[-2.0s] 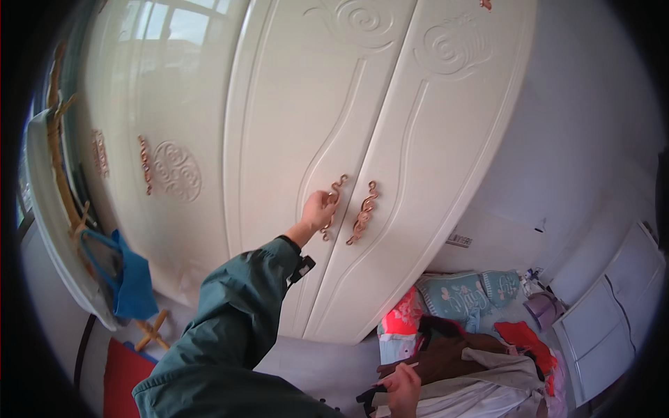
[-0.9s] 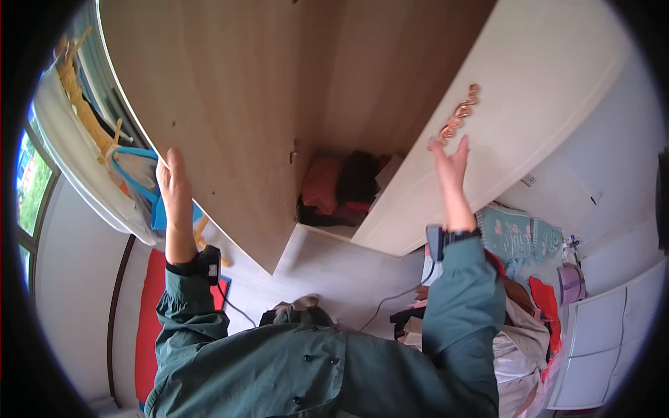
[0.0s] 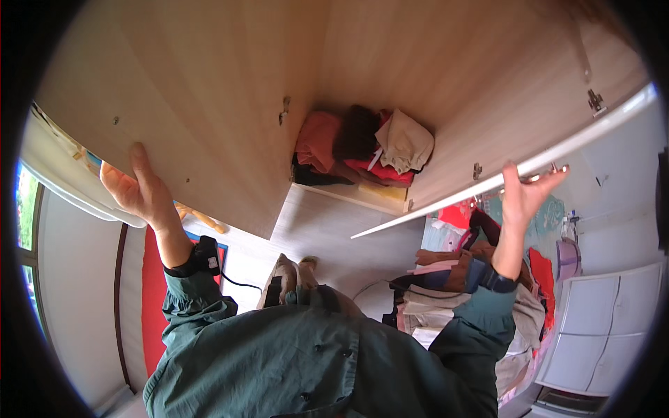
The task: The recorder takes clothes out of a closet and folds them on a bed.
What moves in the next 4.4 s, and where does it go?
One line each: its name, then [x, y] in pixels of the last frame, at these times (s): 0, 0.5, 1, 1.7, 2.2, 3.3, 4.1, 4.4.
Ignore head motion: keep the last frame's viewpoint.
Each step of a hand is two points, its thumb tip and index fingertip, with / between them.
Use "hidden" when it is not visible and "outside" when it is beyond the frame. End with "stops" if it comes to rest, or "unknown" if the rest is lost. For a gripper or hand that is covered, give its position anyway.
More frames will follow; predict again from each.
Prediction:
cream wardrobe door: [183, 104] [194, 113] [97, 53] stops
cream wardrobe door: [523, 170] [560, 208] [555, 213] [605, 255] stops
brown and black houndstooth shorts: [356, 133] [356, 133] [356, 133] [356, 133] [356, 133] [332, 150] [377, 220] [413, 277]
left hand: [132, 147]/[124, 145] [148, 164]/[143, 162] [176, 178]/[138, 176] [298, 140]/[301, 135] [323, 173]/[325, 176] [329, 163]/[335, 168] [359, 239]/[365, 237] [386, 247]/[378, 239]
right hand: [513, 163]/[560, 160] [564, 272]/[582, 254] [570, 269]/[585, 257] [411, 225]/[411, 223] [363, 178]/[367, 183] [343, 196]/[340, 194] [408, 233]/[403, 220] [438, 294]/[437, 272]

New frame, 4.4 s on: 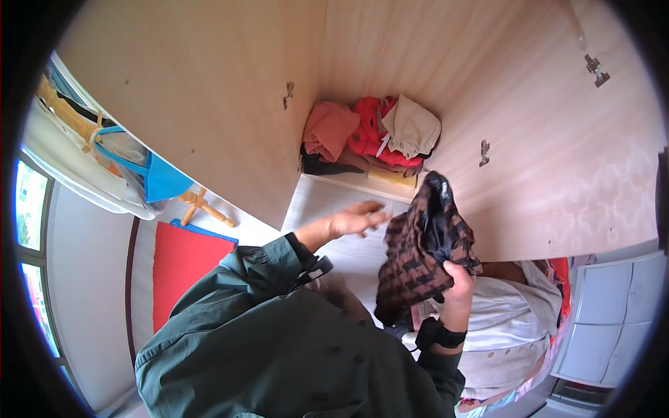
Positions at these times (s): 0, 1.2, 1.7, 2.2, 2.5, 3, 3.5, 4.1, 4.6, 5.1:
brown and black houndstooth shorts: [423, 251] [398, 175] [418, 175] [429, 187] [436, 185] [413, 259] [416, 224] [430, 158] [389, 216] [394, 250]
left hand: [393, 217]/[386, 214] [383, 30]/[403, 19] outside [399, 3]/[426, 7] [415, 44]/[421, 26] [547, 244]/[553, 235] [508, 140]/[513, 139] [417, 54]/[449, 18] [432, 192]/[507, 97] [452, 151]/[429, 170]
right hand: [450, 264]/[447, 241] [432, 241]/[440, 235] [495, 274]/[494, 265] [541, 277]/[558, 256] [543, 265]/[548, 246] [545, 280]/[542, 271] [513, 181]/[505, 156] [563, 179]/[559, 146] [499, 228]/[510, 201] [452, 266]/[458, 240]

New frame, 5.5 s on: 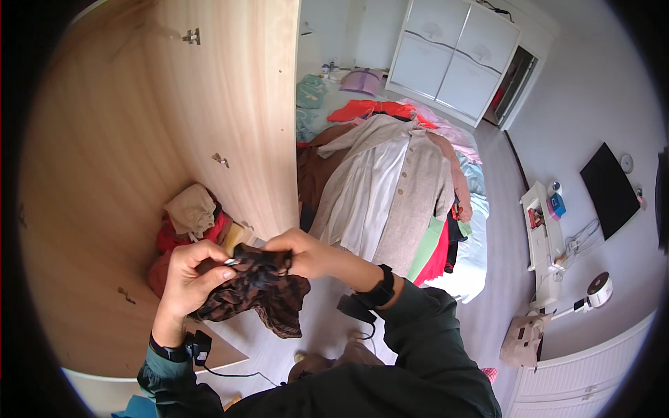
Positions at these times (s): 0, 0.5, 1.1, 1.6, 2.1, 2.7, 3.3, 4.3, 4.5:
brown and black houndstooth shorts: [261, 291] [424, 292] [566, 251] [551, 261] [554, 259] [561, 250] [569, 179] [539, 86] [533, 77]
left hand: [233, 270]/[223, 269] [443, 258]/[446, 249] [567, 182]/[561, 183] [554, 179]/[554, 177] [567, 171]/[569, 168] [541, 173]/[538, 171] [540, 140]/[541, 141] [509, 54]/[509, 56] [510, 51]/[507, 50]
right hand: [276, 271]/[268, 265] [447, 256]/[444, 229] [607, 276]/[607, 271] [604, 279]/[606, 273] [585, 297]/[593, 289] [592, 267]/[596, 262] [612, 185]/[613, 181] [569, 73]/[567, 72] [560, 67]/[558, 66]

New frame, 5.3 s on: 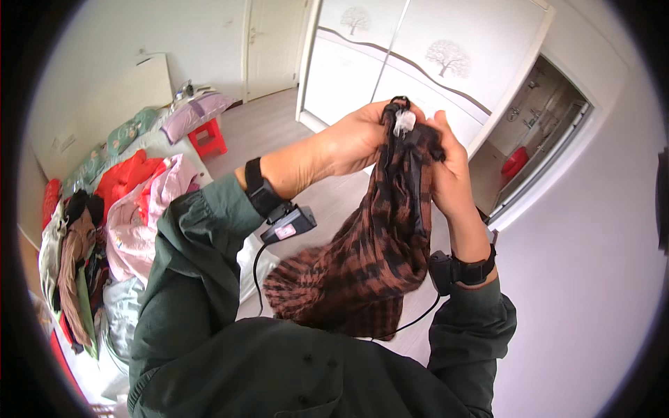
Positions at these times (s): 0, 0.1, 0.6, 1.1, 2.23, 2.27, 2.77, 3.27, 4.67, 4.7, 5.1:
brown and black houndstooth shorts: [371, 251] [377, 224] [367, 181] [202, 196] [186, 282] [183, 285] [198, 293] [189, 288] hidden hidden hidden
left hand: [408, 138]/[422, 118] [399, 126]/[410, 105] [327, 184]/[314, 138] [150, 153]/[150, 141] [191, 306]/[181, 297] [183, 300]/[171, 291] [185, 315]/[184, 326] [169, 305]/[168, 303] unknown
right hand: [419, 145]/[414, 116] [410, 131]/[409, 107] [386, 122]/[376, 110] [207, 114]/[200, 114] [216, 268]/[213, 270] [207, 262]/[202, 263] [210, 274]/[230, 270] [196, 263]/[194, 263] unknown

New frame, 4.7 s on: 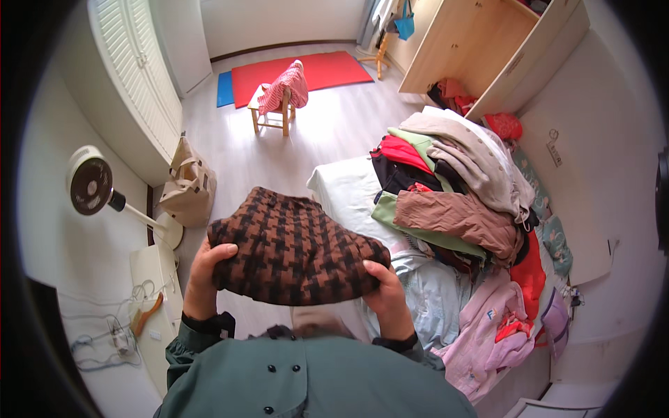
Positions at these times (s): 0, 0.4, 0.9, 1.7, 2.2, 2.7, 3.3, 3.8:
brown and black houndstooth shorts: [296, 253] [260, 159] [294, 99] [362, 189] stops
left hand: [231, 247]/[242, 227] [214, 129]/[224, 122] [272, 53]/[284, 54] [335, 132]/[331, 137] [382, 74]/[381, 79] [402, 47]/[402, 47] [447, 69]/[446, 71] [479, 90]/[482, 91]
right hand: [367, 264]/[358, 245] [318, 145]/[314, 139] [325, 94]/[326, 95] [337, 225]/[348, 238] [387, 112]/[393, 124] [414, 67]/[418, 73] [474, 47]/[476, 50] [488, 44]/[492, 47]

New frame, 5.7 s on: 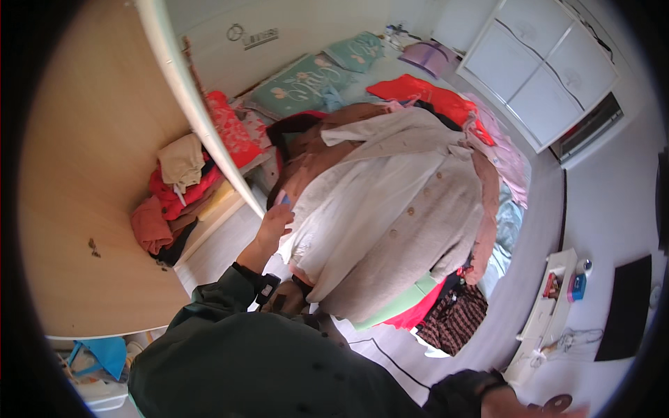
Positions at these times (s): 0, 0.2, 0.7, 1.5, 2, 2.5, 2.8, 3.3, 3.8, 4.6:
beige buttoned coat with white lining: [382, 214] [382, 214] [394, 204] [385, 206] [436, 208] [431, 237] [412, 232] [428, 247] stops
pink clothes hanger: hidden hidden [465, 144] [465, 144] [468, 154] [480, 182] [444, 159] [413, 213] [433, 303] [418, 372]
left hand: [288, 213]/[288, 207] [336, 217]/[338, 216] [351, 240]/[352, 242] [328, 243]/[327, 244] [419, 159]/[412, 116] [450, 137]/[453, 122] [413, 94]/[423, 106] [370, 117]/[386, 131] [465, 243]/[471, 236] [463, 377]/[453, 374]

